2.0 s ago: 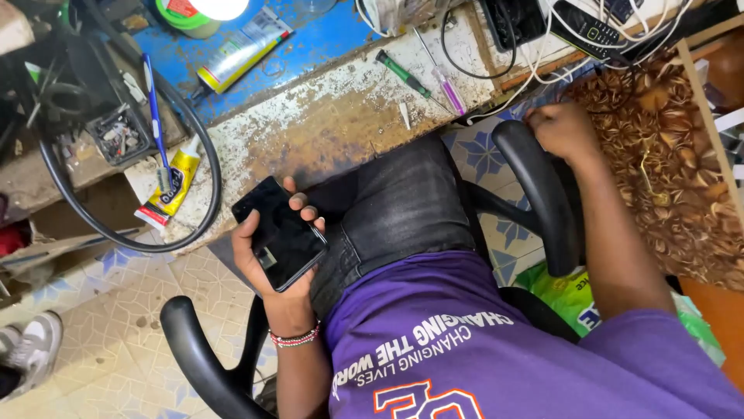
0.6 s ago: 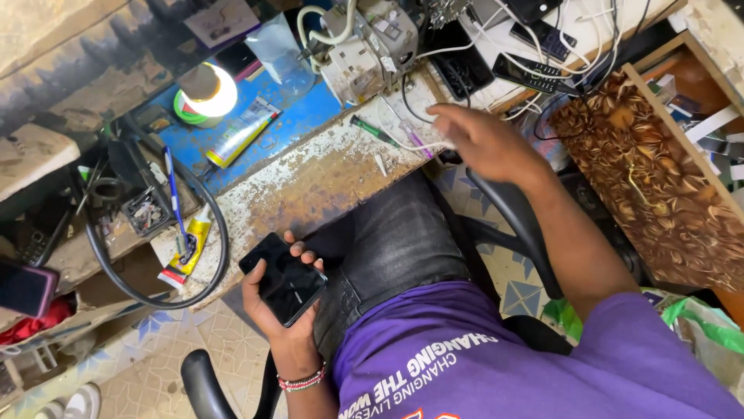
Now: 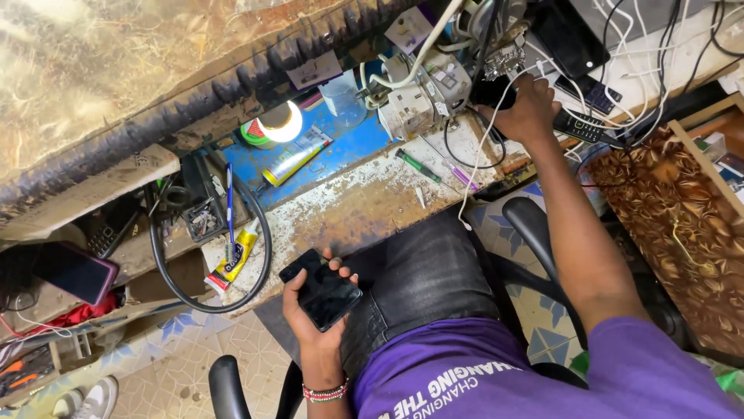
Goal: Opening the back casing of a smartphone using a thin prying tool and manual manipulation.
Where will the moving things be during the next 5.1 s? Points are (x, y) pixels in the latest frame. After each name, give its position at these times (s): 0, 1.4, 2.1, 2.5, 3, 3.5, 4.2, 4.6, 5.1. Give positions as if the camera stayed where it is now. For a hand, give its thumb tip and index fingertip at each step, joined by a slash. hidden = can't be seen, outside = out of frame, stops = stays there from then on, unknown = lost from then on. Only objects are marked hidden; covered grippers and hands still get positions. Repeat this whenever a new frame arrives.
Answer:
right hand: (476, 105)/(518, 83) (517, 143)/(537, 122) (518, 144)/(539, 119) (518, 145)/(538, 119) (518, 146)/(540, 119) (647, 123)/(631, 141) (585, 135)/(596, 131) (590, 133)/(594, 133) (705, 159)/(700, 154)

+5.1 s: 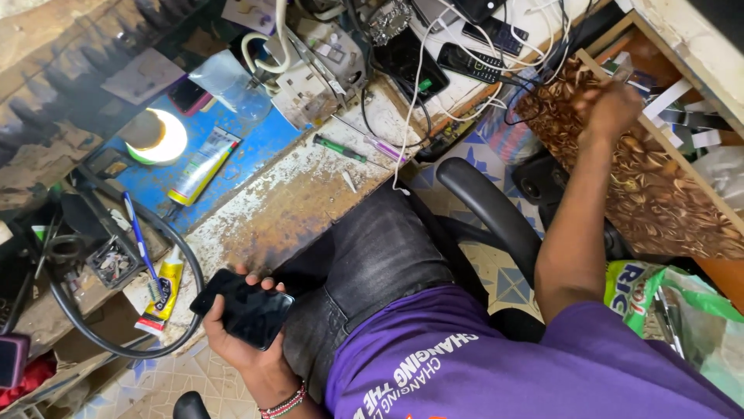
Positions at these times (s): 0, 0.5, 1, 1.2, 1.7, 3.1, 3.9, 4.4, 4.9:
black smartphone: (243, 308) (240, 308) (242, 301) (265, 295) (247, 290) (295, 230) (289, 239) stops
white charging cable: (471, 114) (471, 114) (471, 114) (479, 119) (498, 131) (437, 185) stops
left hand: (218, 300)/(240, 269) (216, 300)/(237, 269) (221, 292)/(238, 267) (241, 285)/(255, 260) (220, 280)/(235, 253) (292, 223)/(263, 191) (266, 244)/(260, 185) (208, 261)/(224, 205) (202, 264)/(243, 205)
right hand: (611, 86)/(605, 82) (509, 128)/(509, 127) (506, 104)/(505, 97) (460, 84)/(457, 82) (509, 127)/(506, 116) (371, 220)/(364, 215) (368, 212)/(360, 196) stops

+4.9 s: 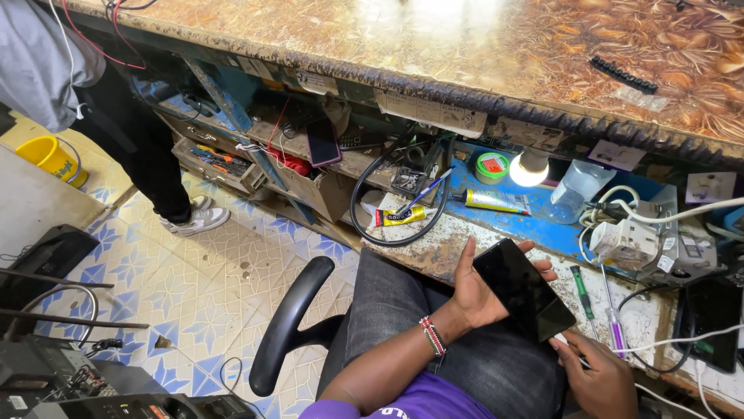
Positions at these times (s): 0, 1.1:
left hand: (472, 236)/(533, 244) (483, 250)/(524, 256)

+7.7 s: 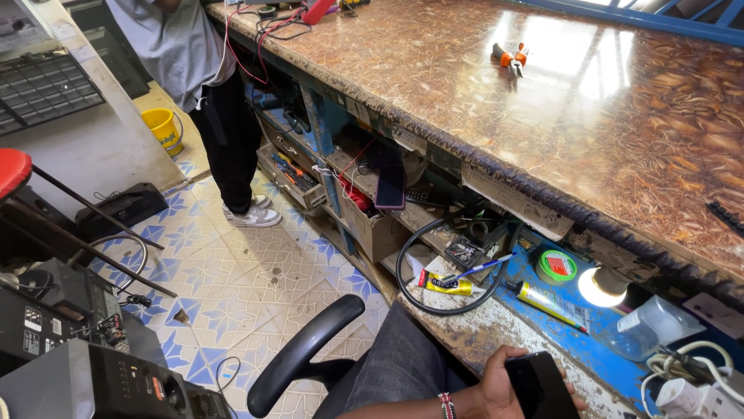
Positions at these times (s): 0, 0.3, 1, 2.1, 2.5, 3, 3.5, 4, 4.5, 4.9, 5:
black smartphone: (541, 388) (546, 418) outside outside stops
left hand: (523, 350)/(563, 373) (515, 357)/(558, 381) (525, 361)/(572, 386) (551, 374)/(572, 369) (552, 363)/(573, 373) (550, 370)/(573, 373) (551, 365)/(576, 378) (551, 363)/(576, 377) (534, 352)/(590, 387) (524, 348)/(596, 391) (523, 346)/(597, 391)

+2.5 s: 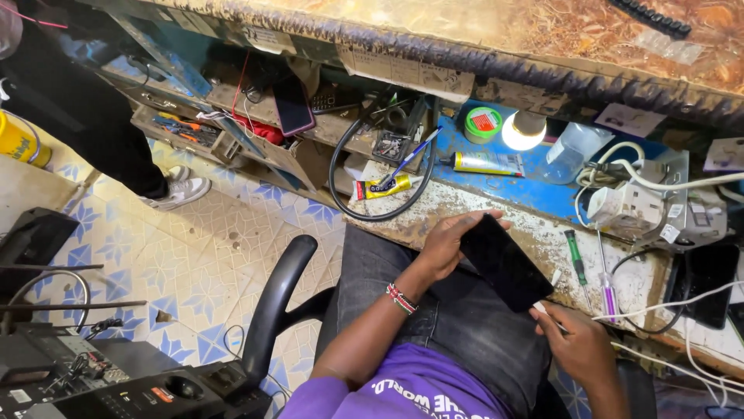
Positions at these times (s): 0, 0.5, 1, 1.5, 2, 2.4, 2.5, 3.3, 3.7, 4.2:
left hand: (480, 215)/(502, 215) (480, 221)/(502, 214) (481, 216)/(506, 217) (480, 214)/(505, 216) (464, 210)/(519, 220) (454, 211)/(523, 221) (452, 210)/(524, 221) (452, 215)/(521, 220) (450, 214)/(516, 218) (454, 214)/(512, 224)

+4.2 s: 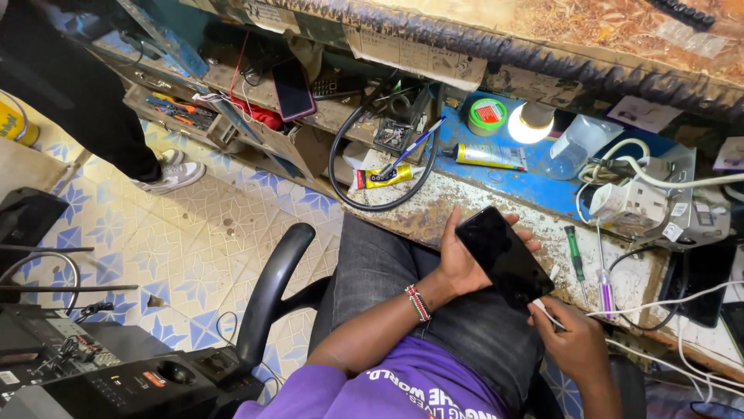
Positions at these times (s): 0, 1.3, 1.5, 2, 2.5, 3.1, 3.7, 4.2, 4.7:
black smartphone: (505, 256) (501, 251) (478, 228) (454, 236) (450, 211) (453, 218) (446, 222) (480, 232) (444, 233)
white charging cable: (639, 354) (649, 356) (645, 351) (616, 358) stops
left hand: (458, 206)/(517, 218) (455, 204)/(511, 210) (427, 189)/(483, 188) (415, 189)/(460, 201) (464, 223)/(459, 201) (468, 226)/(455, 211) (467, 238)/(430, 203) (449, 230)/(430, 182) (458, 247)/(462, 212)
right hand: (533, 311)/(530, 306) (532, 303)/(534, 298) (522, 302)/(521, 290) (479, 277)/(468, 275) (461, 254)/(458, 238) (466, 262)/(464, 249) (462, 268)/(462, 251) (495, 271)/(511, 260) (445, 281)/(461, 263)

